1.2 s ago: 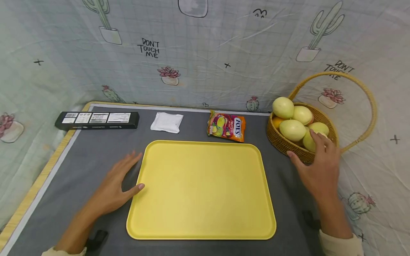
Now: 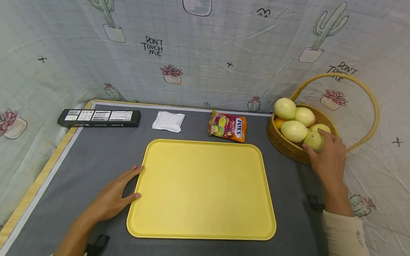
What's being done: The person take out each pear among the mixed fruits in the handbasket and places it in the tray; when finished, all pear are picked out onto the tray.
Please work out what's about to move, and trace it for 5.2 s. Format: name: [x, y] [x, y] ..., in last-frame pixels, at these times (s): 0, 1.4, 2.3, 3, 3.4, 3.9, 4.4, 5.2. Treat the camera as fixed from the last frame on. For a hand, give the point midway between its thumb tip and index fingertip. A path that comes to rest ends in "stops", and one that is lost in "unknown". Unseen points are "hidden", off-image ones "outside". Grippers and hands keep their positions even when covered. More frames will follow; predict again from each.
round green pear: [314, 142] [279, 144] [252, 154] stops
right hand: [313, 138] [275, 144] [249, 152] [255, 146] [275, 135] [292, 129] stops

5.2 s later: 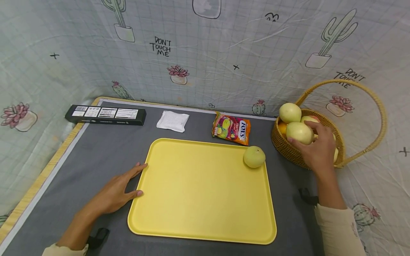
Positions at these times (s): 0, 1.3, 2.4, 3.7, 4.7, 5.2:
light green pear: [299, 133] [258, 143] [229, 152] [226, 155] stops
right hand: [298, 131] [254, 141] [225, 153] [227, 148] [279, 116] [287, 112]

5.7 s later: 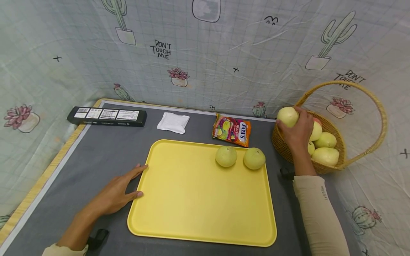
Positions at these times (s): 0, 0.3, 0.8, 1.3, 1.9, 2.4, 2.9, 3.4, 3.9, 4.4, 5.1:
pale yellow-green pear: [288, 117] [285, 117] [271, 117] [241, 126] [210, 142] [200, 147] [200, 150] stops
right hand: [286, 113] [284, 113] [269, 115] [238, 125] [207, 143] [197, 149] [196, 152] [196, 152] [206, 147] [238, 134] [281, 125]

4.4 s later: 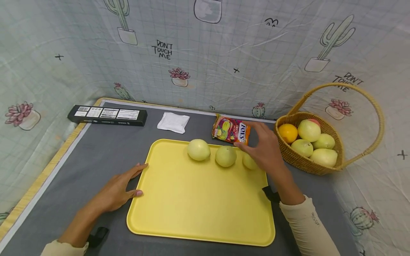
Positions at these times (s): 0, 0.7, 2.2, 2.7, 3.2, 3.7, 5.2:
large green pear: [309, 130] [309, 130] [308, 129] [309, 127] [298, 123] [286, 130] [251, 179]
right hand: [238, 134] [281, 126] [305, 126] [308, 122] [297, 119] [284, 127] [249, 180]

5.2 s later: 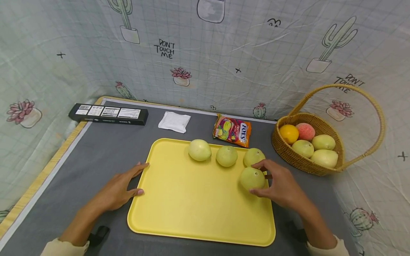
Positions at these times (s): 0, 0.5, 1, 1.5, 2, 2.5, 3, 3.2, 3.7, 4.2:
yellow-green pear: [302, 149] [302, 149] [302, 149] [302, 149] [302, 149] [303, 147] [303, 146] [304, 144] [306, 138] [288, 139]
right hand: [250, 180] [249, 186] [256, 180] [286, 153] [305, 143] [302, 142] [304, 141] [306, 139] [308, 133] [290, 138]

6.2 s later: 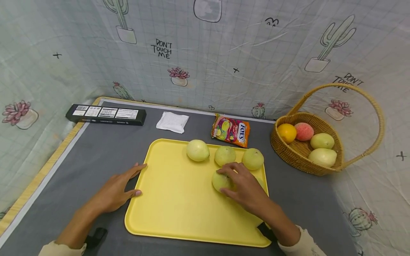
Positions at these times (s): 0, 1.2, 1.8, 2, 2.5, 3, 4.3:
pale yellow pear: [323, 157] [323, 157] [323, 157] [323, 157] [320, 155] [307, 151] [302, 137]
right hand: [217, 183] [266, 150] [317, 139] [322, 141] [313, 145] [307, 146] [301, 132]

